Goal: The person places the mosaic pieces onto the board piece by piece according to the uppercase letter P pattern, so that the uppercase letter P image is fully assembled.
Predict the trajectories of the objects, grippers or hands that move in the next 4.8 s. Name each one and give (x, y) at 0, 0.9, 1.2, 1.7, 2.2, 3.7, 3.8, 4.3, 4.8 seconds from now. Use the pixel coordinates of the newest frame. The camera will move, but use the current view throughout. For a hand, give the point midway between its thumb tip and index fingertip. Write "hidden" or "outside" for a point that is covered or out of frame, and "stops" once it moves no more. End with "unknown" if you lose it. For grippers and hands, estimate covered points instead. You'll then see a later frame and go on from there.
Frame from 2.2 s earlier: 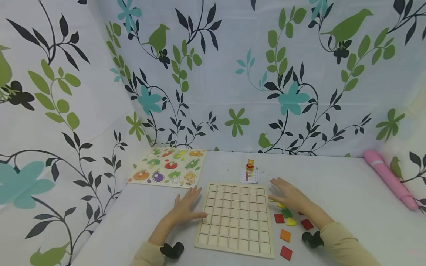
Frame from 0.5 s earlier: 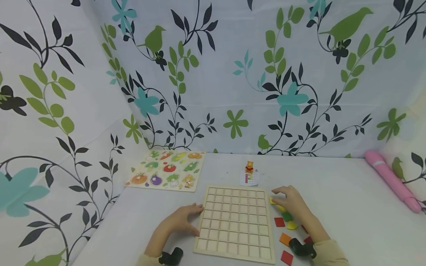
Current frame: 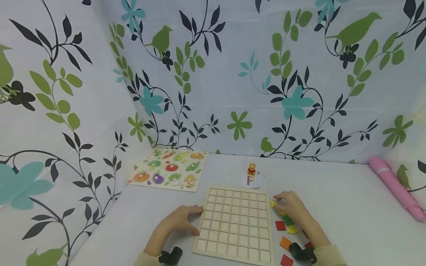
yellow square tile: (274, 203) (274, 204) (272, 202) (269, 198) (260, 196) (244, 202) stops
right hand: (269, 202) (268, 204) (267, 203) (263, 199) (255, 196) (240, 203) (239, 203) (239, 203) (241, 200)

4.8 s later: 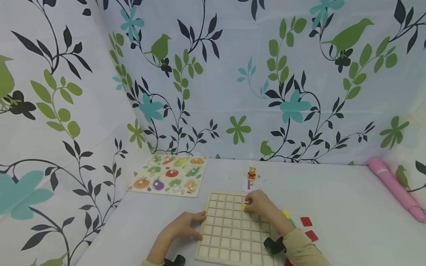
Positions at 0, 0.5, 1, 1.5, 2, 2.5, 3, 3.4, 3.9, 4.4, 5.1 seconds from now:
orange square tile: (287, 247) (287, 247) (287, 247) (287, 247) (287, 247) (287, 247) (287, 246) (288, 245) (284, 236) (274, 228) (258, 211)
right hand: (241, 204) (258, 195) (275, 211) (278, 225) (280, 232) (280, 238) (281, 249) (283, 248) (278, 238) (267, 227) (251, 211)

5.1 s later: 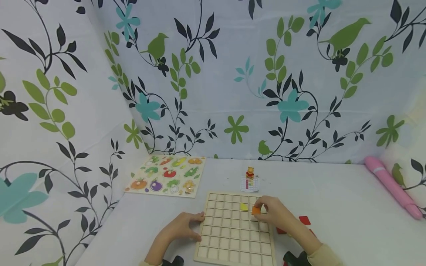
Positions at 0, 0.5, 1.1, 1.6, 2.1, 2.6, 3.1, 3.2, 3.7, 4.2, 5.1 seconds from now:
orange square tile: (256, 211) (244, 206) (234, 206) stops
right hand: (250, 211) (238, 206) (229, 206) (230, 206) (231, 205) (231, 205) (240, 198) (245, 196) (262, 202) (270, 216) (274, 223)

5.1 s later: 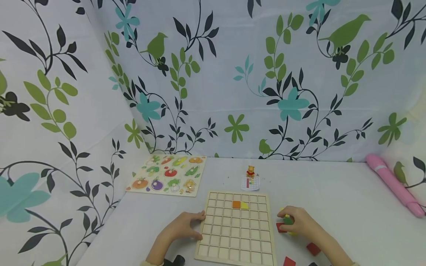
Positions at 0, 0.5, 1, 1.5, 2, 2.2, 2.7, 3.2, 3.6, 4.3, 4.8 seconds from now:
red square tile: (281, 227) (281, 227) (281, 227) (280, 227) (280, 226) (278, 224) (268, 216) (253, 207) (244, 202) (235, 203) (230, 201)
right hand: (274, 221) (275, 225) (276, 227) (274, 227) (274, 227) (271, 224) (261, 215) (248, 207) (238, 203) (230, 203) (224, 202)

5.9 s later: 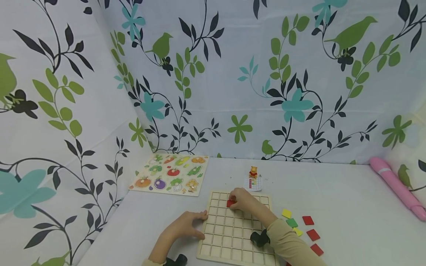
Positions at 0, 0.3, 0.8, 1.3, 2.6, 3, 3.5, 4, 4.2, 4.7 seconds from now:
right hand: (226, 204) (226, 204) (228, 196) (243, 192) (285, 228) (281, 239) (286, 256) (282, 260) (281, 261) (278, 265)

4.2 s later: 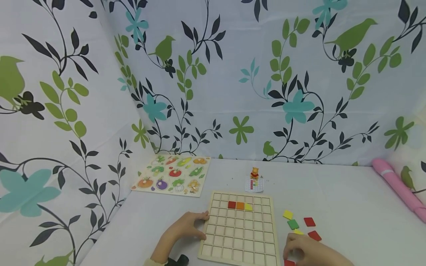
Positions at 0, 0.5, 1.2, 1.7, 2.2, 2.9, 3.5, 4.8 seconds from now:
red square tile: (290, 263) (289, 263) (288, 259) (287, 254) (273, 238) (250, 220) (238, 215) (231, 212)
right hand: (283, 262) (280, 265) (282, 260) (280, 254) (267, 238) (246, 220) (235, 216) (227, 213)

